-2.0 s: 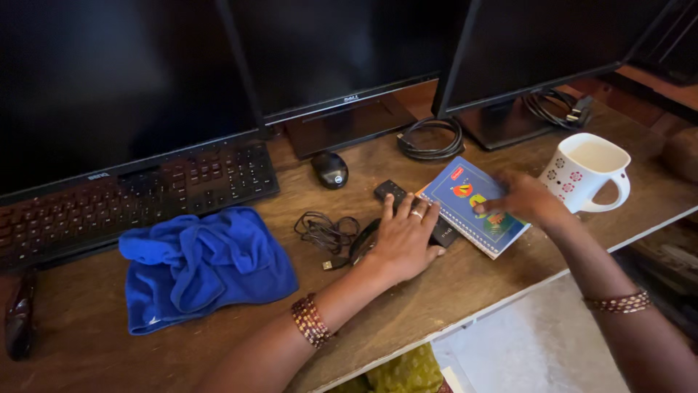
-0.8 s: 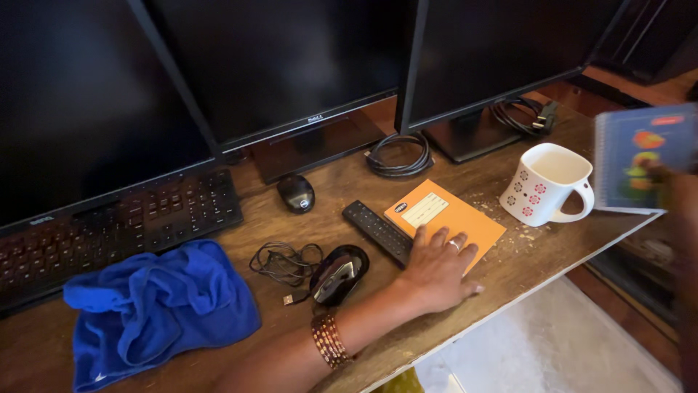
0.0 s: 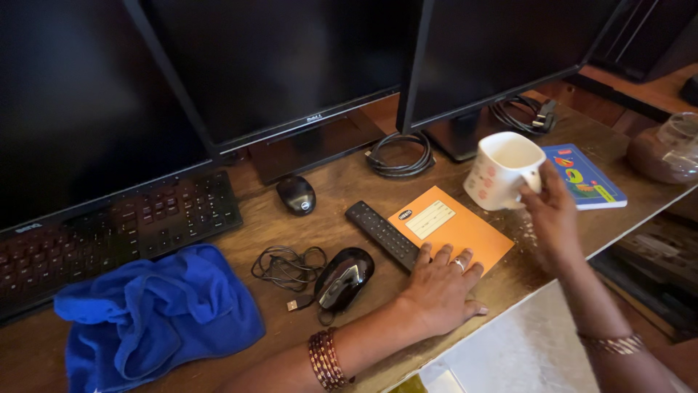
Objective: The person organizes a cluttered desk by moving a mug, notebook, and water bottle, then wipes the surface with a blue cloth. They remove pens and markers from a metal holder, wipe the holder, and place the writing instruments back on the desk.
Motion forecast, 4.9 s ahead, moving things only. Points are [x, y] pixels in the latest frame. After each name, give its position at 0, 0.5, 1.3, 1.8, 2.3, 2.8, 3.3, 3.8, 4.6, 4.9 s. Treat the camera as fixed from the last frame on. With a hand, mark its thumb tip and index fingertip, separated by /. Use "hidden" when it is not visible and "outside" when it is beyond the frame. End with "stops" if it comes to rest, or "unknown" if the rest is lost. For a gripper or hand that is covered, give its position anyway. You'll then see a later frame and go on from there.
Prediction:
white floral mug: [503, 171] [482, 160] [482, 160] [482, 160] [482, 160] hidden hidden hidden hidden hidden
glass vase with plant: [665, 150] [665, 150] [654, 144] [619, 150] hidden hidden hidden hidden hidden hidden
blue cloth: [161, 317] [161, 317] [161, 317] [161, 317] [161, 317] [161, 321] outside outside outside outside
left hand: [487, 311]/[479, 263] [491, 314]/[483, 261] [495, 312]/[489, 264] [495, 312]/[491, 263] outside outside/[82, 351] outside outside outside outside
right hand: [523, 189]/[539, 160] [559, 167]/[573, 149] [649, 150]/[671, 145] [602, 156]/[627, 137] [465, 270]/[467, 224] [163, 355]/[129, 315] outside outside outside outside

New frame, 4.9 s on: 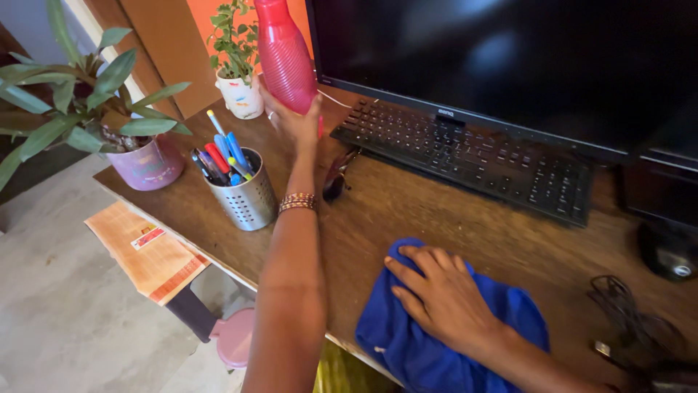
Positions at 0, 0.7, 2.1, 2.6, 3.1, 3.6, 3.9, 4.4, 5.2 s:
pink water bottle: [287, 60] [297, 68] outside [458, 139] [432, 131] stops
left hand: [320, 96]/[254, 83] [334, 105]/[265, 91] [649, 250]/[622, 142] [464, 207]/[424, 135] [396, 205]/[371, 154] [268, 223]/[199, 190] [268, 222]/[197, 187] [222, 165]/[211, 143] [255, 104]/[219, 74]
right hand: [398, 294]/[391, 262] [411, 278]/[398, 258] [420, 291]/[416, 271] [421, 286]/[412, 263] [419, 286]/[408, 262] [414, 288]/[403, 263] [414, 290]/[403, 265] [412, 268]/[417, 264] [451, 274]/[452, 283]

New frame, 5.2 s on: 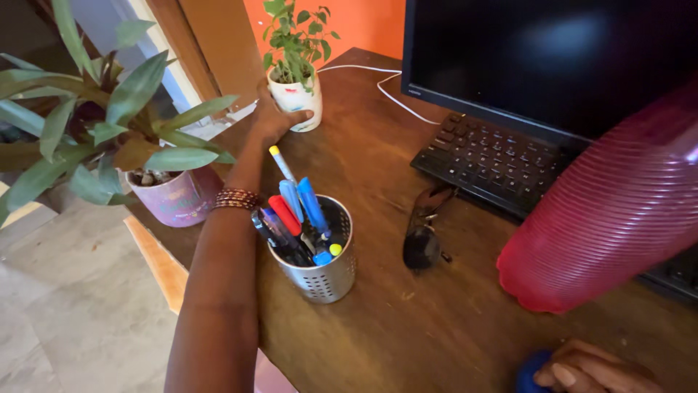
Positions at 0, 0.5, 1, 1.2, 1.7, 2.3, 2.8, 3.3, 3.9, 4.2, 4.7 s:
plant in white pot: [297, 100] [324, 116] [344, 136] [343, 138] [344, 138] [343, 137] [359, 149] stops
plant in purple pot: [178, 193] [178, 193] [178, 193] [178, 193] [178, 193] [178, 193] [178, 193] [178, 193] [196, 178] [246, 157] [306, 102]
left hand: [311, 115]/[271, 77] [330, 134]/[303, 82] [324, 120]/[314, 85] [335, 142]/[340, 102] [340, 144]/[333, 85] [330, 136]/[330, 101] [343, 152]/[340, 93] [269, 225]/[265, 184] [200, 202]/[177, 173] [249, 175]/[230, 137] [322, 116]/[258, 87]
right hand: [558, 363]/[555, 373] [557, 364]/[548, 371] [558, 364]/[552, 371] [556, 366]/[549, 373] [553, 363]/[546, 371] [553, 365]/[546, 373] [553, 361]/[546, 366] [540, 329]/[530, 337] [538, 334]/[528, 342] [543, 339]/[532, 345] [551, 351]/[547, 358]

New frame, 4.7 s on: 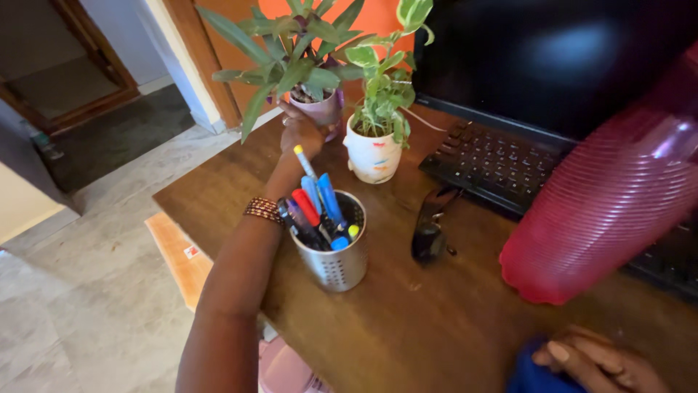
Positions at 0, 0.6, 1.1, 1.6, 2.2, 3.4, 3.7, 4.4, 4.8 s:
blue cloth: [540, 371] [540, 371] [540, 371] [540, 371] outside outside outside stops
plant in purple pot: [318, 114] [328, 113] [331, 127] stops
dark sunglasses: [432, 226] [432, 226] [432, 226] [432, 226] [432, 226] [440, 218] [467, 283] [451, 301] [451, 301]
left hand: [332, 127]/[273, 100] [318, 151]/[301, 108] [287, 218]/[291, 194] [364, 354]/[337, 305] outside [441, 252]/[415, 204] [466, 341]/[465, 297] [506, 383]/[470, 318] outside/[491, 334]
right hand: [557, 352]/[554, 359] [554, 348]/[547, 356] [535, 323]/[522, 331] [536, 369]/[527, 355] outside outside outside outside outside

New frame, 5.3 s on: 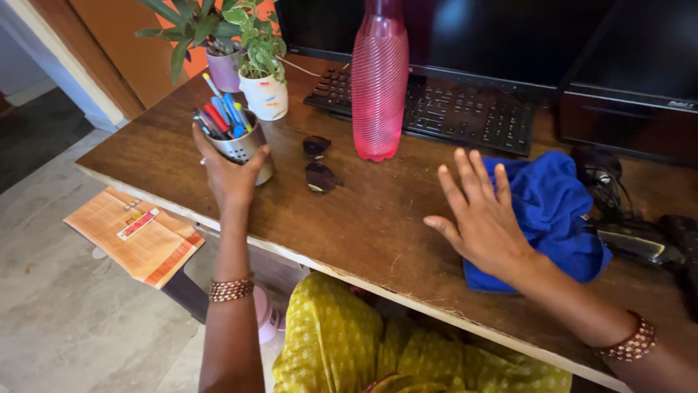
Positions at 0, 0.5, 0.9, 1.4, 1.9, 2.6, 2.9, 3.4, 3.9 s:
metal pen holder: [242, 150] [416, 171] [448, 171] [457, 166] [454, 159] [452, 163] [453, 165] [452, 160] [452, 160]
lime green pen: [240, 116] [240, 116] [240, 116] [240, 116] [240, 116] [240, 116] [461, 144] [576, 157] [656, 85]
left hand: [267, 150]/[188, 126] [439, 191]/[392, 121] [460, 193]/[429, 123] [436, 141]/[453, 118] [450, 153]/[444, 91] [462, 180]/[445, 100] [469, 182]/[461, 114] [571, 153]/[617, 116] [640, 111]/[685, 81]
right hand: [428, 220]/[446, 166] [465, 210]/[485, 172] [471, 203]/[506, 163] [468, 208]/[489, 175] [496, 165]/[507, 136] [468, 140]/[473, 116] [474, 138]/[478, 123] [618, 179]/[628, 153] outside

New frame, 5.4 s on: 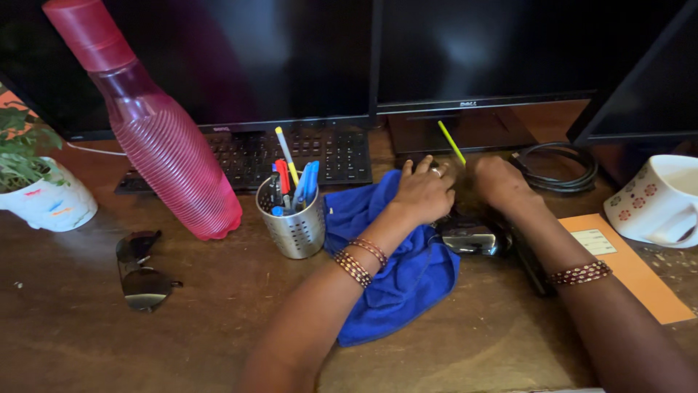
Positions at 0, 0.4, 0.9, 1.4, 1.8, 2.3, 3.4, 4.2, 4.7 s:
lime green pen: [454, 145] [452, 149] [441, 143] [443, 164] [443, 164] [443, 164] [443, 164] hidden hidden
yellow pen: [287, 155] [287, 155] [287, 155] [284, 160] [283, 158] [272, 150] [53, 249] outside outside
left hand: [451, 194]/[452, 176] [452, 204]/[451, 182] [387, 146]/[377, 114] [274, 120]/[270, 126] [280, 114]/[276, 126] [257, 90]/[259, 91] [160, 304]/[107, 315] [56, 357]/[49, 332] [70, 317]/[48, 281]
right hand: [476, 180]/[474, 177] [473, 180]/[479, 179] [427, 173]/[426, 164] [289, 142]/[286, 122] [294, 145]/[284, 125] [282, 136]/[271, 88] [211, 282]/[181, 216] [64, 361]/[43, 319] [57, 379]/[62, 316]

